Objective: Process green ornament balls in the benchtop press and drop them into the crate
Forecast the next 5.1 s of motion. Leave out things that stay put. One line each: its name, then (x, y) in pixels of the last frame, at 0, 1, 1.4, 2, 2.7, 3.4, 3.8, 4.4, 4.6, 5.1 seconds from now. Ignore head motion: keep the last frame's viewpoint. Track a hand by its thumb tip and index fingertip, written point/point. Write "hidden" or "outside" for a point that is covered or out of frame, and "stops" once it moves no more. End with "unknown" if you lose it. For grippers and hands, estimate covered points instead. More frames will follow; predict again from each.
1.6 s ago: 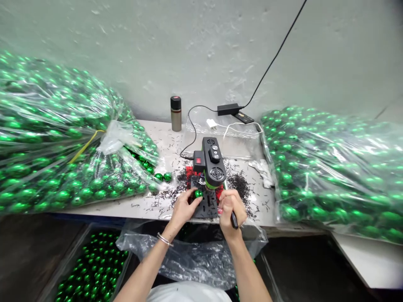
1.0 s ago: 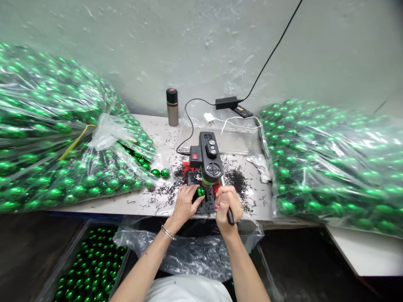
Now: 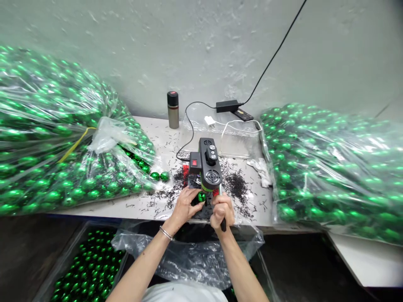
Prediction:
green ornament ball: (164, 177) (164, 176) (165, 186) (185, 197) (197, 197) (202, 196) (201, 196) (187, 227) (173, 270) hidden
green ornament ball: (155, 176) (155, 176) (155, 176) (155, 176) (155, 176) (155, 176) (155, 176) (155, 176) (157, 178) (162, 186)
black press lever handle: (222, 216) (230, 214) (230, 215) (229, 215) (228, 216) (223, 218) (219, 215) (232, 213) stops
left hand: (202, 201)/(203, 192) (167, 176)/(168, 173) (163, 184)/(168, 177) (180, 192)/(187, 195) (199, 199)/(198, 190) (203, 201)/(202, 191) (204, 201)/(203, 192) (191, 219)/(186, 201) (165, 181)/(165, 176) (170, 187)/(165, 180)
right hand: (219, 209)/(213, 213) (225, 199)/(219, 211) (225, 198)/(218, 213) (223, 200)/(218, 214) (222, 200)/(217, 214) (220, 207)/(213, 213) (218, 209)/(211, 213) (227, 195)/(222, 210) (225, 197)/(221, 212) (225, 198)/(220, 212)

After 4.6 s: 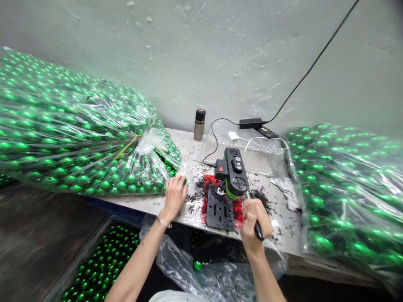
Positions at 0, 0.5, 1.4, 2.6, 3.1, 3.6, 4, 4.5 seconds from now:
green ornament ball: (184, 181) (188, 189) (207, 206) hidden hidden hidden hidden hidden
green ornament ball: hidden hidden hidden hidden (176, 172) (194, 188) (213, 201) (222, 207)
black press lever handle: (256, 224) (255, 225) (254, 225) (260, 216) stops
left hand: (189, 186)/(189, 181) (194, 192)/(190, 185) (207, 205)/(210, 202) (220, 221)/(224, 220) (177, 176)/(179, 172) (193, 186)/(196, 184) (216, 202)/(214, 196) (224, 212)/(223, 202)

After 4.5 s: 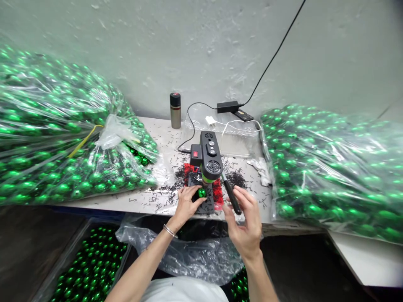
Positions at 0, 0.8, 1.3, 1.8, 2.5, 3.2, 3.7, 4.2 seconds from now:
green ornament ball: hidden hidden hidden hidden hidden hidden (155, 160) (175, 184)
black press lever handle: (232, 198) (222, 212) (220, 212) (235, 201) (231, 206) stops
left hand: (204, 197)/(203, 188) (204, 197)/(203, 189) (204, 197)/(203, 188) (202, 204)/(200, 194) (154, 163)/(157, 163) (162, 165)/(163, 157) (154, 157)/(157, 159) (174, 181)/(177, 182)
right hand: (227, 207)/(233, 191) (220, 208)/(214, 211) (218, 206)/(212, 210) (228, 185)/(224, 200) (225, 190)/(222, 206) stops

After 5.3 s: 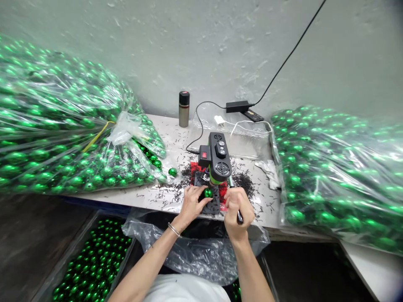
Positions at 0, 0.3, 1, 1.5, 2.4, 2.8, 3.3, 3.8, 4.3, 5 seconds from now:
green ornament ball: (208, 194) (209, 193) (208, 194) (207, 203) hidden hidden hidden hidden hidden hidden
green ornament ball: (173, 173) (173, 173) (173, 173) (173, 173) (175, 170) (181, 186) (189, 193) (192, 197) (192, 194) (207, 194)
left hand: (211, 196)/(209, 187) (211, 197)/(209, 187) (212, 197)/(209, 188) (210, 211)/(209, 198) (180, 171)/(177, 169) (179, 183)/(185, 183) (187, 190)/(193, 189) (190, 194)/(192, 186) (191, 194)/(192, 186) (210, 197)/(210, 189)

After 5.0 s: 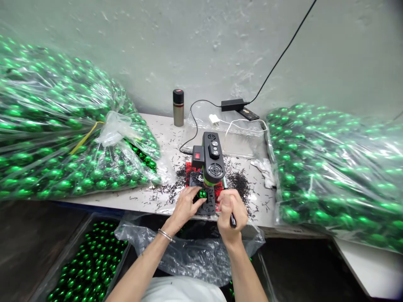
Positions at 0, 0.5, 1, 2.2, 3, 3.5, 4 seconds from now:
green ornament ball: hidden hidden hidden hidden (190, 186) (202, 192) (204, 194)
black press lever handle: (231, 213) (225, 216) (220, 216) (232, 211) (231, 212) (231, 212) (228, 216)
left hand: (205, 198)/(205, 190) (206, 199)/(205, 190) (207, 198)/(205, 189) (166, 158)/(164, 157) (189, 185)/(188, 180) (202, 195)/(202, 186) (205, 197)/(204, 189)
right hand: (226, 200)/(220, 213) (222, 209)/(215, 215) (219, 209)/(213, 215) (226, 196)/(222, 212) (227, 198)/(221, 213) (226, 199)/(220, 213) (223, 203)/(217, 213)

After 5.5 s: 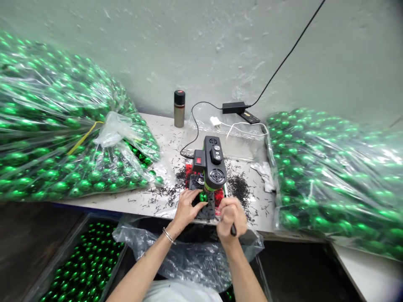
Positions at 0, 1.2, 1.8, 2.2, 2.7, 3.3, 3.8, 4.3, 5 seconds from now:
green ornament ball: hidden hidden hidden (166, 176) (192, 193) (194, 197) (201, 197) stops
left hand: (205, 201)/(204, 192) (153, 175)/(156, 172) (152, 177)/(155, 173) (165, 174)/(166, 172) (195, 195)/(194, 188) (196, 202)/(194, 192) (203, 201)/(205, 191) stops

